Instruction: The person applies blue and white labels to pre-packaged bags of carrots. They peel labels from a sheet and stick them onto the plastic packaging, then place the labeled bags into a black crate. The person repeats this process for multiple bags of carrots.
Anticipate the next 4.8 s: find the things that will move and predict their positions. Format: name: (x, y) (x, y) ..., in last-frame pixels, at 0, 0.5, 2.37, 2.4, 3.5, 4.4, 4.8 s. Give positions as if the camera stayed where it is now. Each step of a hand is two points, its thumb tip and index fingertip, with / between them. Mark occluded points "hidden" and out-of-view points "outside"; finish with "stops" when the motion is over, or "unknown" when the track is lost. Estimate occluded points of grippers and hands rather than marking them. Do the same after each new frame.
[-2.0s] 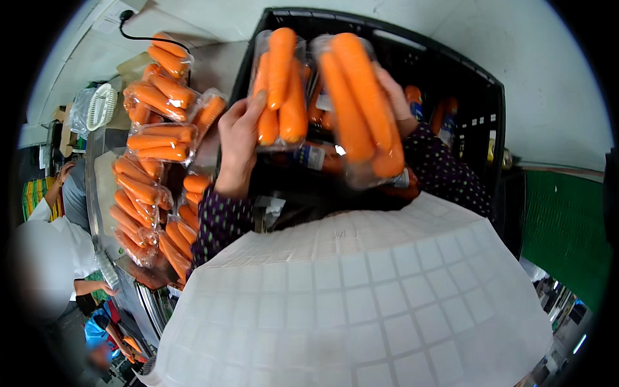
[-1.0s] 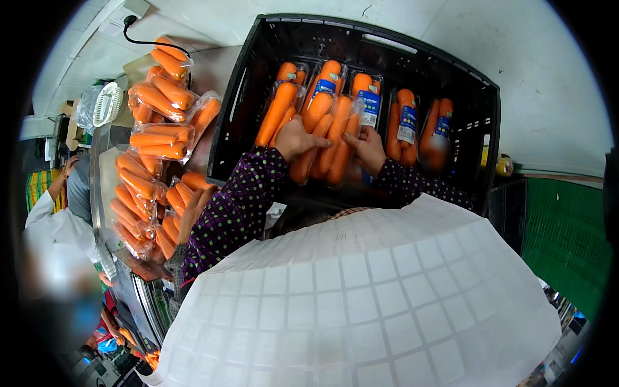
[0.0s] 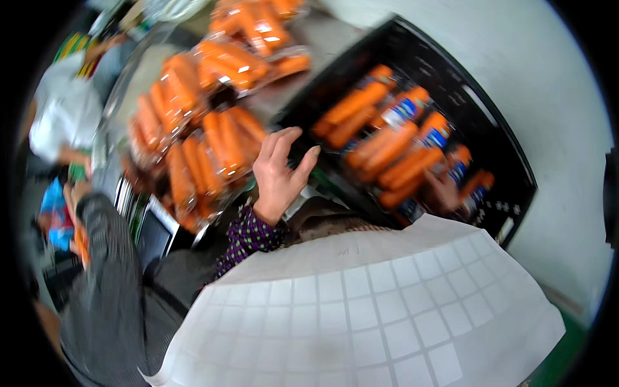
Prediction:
bag of carrots: (247, 131) (232, 142) (443, 179) stops
bag of carrots: (222, 143) (188, 173) (407, 131) (413, 134) (415, 136) (462, 192) hidden
labeled bag of carrots: (473, 194) hidden (470, 176) (469, 176) (474, 178) hidden hidden
left hand: (311, 149)/(297, 133) (179, 169)/(178, 186) (422, 140)/(403, 102) (428, 143)/(409, 105) (429, 141)/(404, 107) (375, 167)/(370, 131) (242, 185)/(205, 172)
right hand: (427, 174)/(427, 176) (224, 143)/(241, 125) (446, 184)/(447, 190) (448, 184)/(448, 190) (445, 199)/(456, 188) (475, 182)/(481, 179) (246, 150)/(249, 116)

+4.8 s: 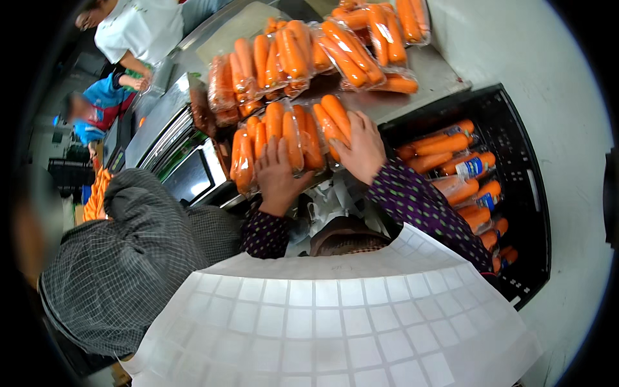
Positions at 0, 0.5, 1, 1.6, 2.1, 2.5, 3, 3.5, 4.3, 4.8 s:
bag of carrots: (335, 126) (332, 126) (438, 118) (490, 141) (488, 153) stops
bag of carrots: (280, 134) (281, 131) (289, 122) (486, 140) (507, 233) (503, 226) (510, 234) stops
strip of blue and white labels: hidden hidden (359, 156) (359, 156) (359, 156) (359, 156) (386, 210) (403, 194) (374, 191) (393, 195)
blue and white label: hidden hidden hidden hidden hidden hidden hidden (453, 154) (437, 148) (429, 152)
left hand: (309, 171)/(282, 140) (298, 132)/(275, 115) (269, 125)/(268, 107) (484, 165)/(461, 107) (457, 236)/(465, 219) (338, 182)/(332, 177) (384, 206)/(373, 212) (379, 225)/(380, 219) (386, 201)/(386, 193) (397, 210)/(402, 203)
right hand: (334, 142)/(352, 113) (321, 135)/(351, 112) (466, 145)/(469, 103) (492, 142)/(484, 127) (514, 225)/(511, 226) (513, 213)/(517, 216) (412, 204)/(417, 183) (464, 148)/(463, 148) (439, 148)/(445, 148) (432, 144)/(439, 141)

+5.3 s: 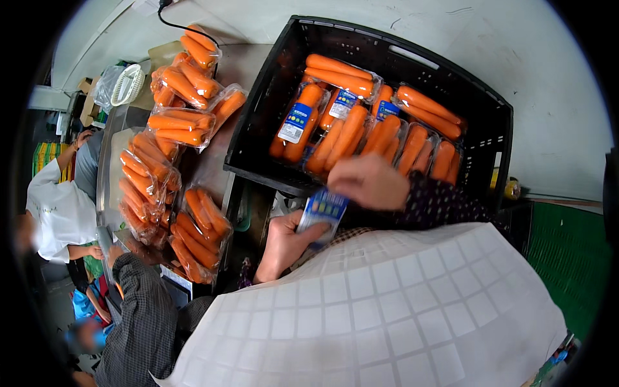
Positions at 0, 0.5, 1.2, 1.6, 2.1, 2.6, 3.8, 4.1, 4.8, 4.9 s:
strip of blue and white labels: (321, 217) (301, 202) (344, 208) (335, 210) (347, 214) (369, 206) (390, 200) (387, 197) (370, 185) (367, 182)
left hand: (322, 226)/(321, 220) (303, 214)/(303, 204) (333, 234)/(329, 230) (332, 226)/(333, 220) (352, 222)/(354, 209) (358, 228)/(359, 218) (381, 222)/(385, 208) (378, 221)/(382, 204) (374, 206)/(373, 195) (368, 206)/(367, 196)
right hand: (334, 185)/(335, 181) (339, 143)/(350, 126) (386, 148)/(385, 144) (369, 153)/(376, 132) (361, 216)/(360, 206) (411, 167)/(421, 152) (439, 183)/(446, 167) (426, 185)/(428, 165) (441, 108)/(434, 94) (437, 112)/(426, 97)

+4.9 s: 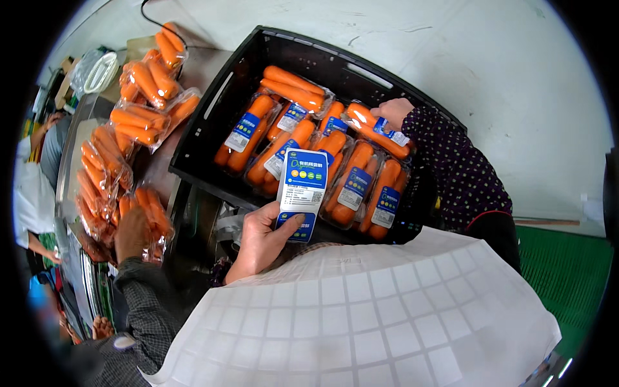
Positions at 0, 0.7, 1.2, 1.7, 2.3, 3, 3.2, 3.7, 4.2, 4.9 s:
strip of blue and white labels: (302, 193) (299, 176) (270, 191) (235, 184) (221, 182) (203, 200) (201, 210) (201, 202) (159, 217) hidden
blue and white label: hidden hidden (266, 169) (297, 87) (280, 86) (280, 86) (280, 86) (280, 86) (280, 86) hidden
large white sticker sheet: (358, 315) (358, 315) (358, 315) (358, 315) (358, 315) (358, 315) (358, 315) (358, 315) (259, 303) (202, 157)
left hand: (300, 217)/(301, 208) (298, 201)/(299, 185) (279, 185)/(272, 173) (248, 205)/(244, 197) (225, 196)/(214, 184) (189, 191)/(201, 201) (189, 202)/(198, 206) (186, 198)/(198, 197) (109, 259)/(136, 228) (99, 191)/(97, 170)
right hand: (388, 131)/(378, 116) (346, 141)/(339, 120) (280, 169)/(275, 159) (294, 87)/(289, 73) (239, 181)/(229, 168) (249, 191)/(244, 189) (293, 162)/(285, 160) (317, 172)/(308, 150) (271, 261)/(259, 237) (318, 101)/(340, 44)

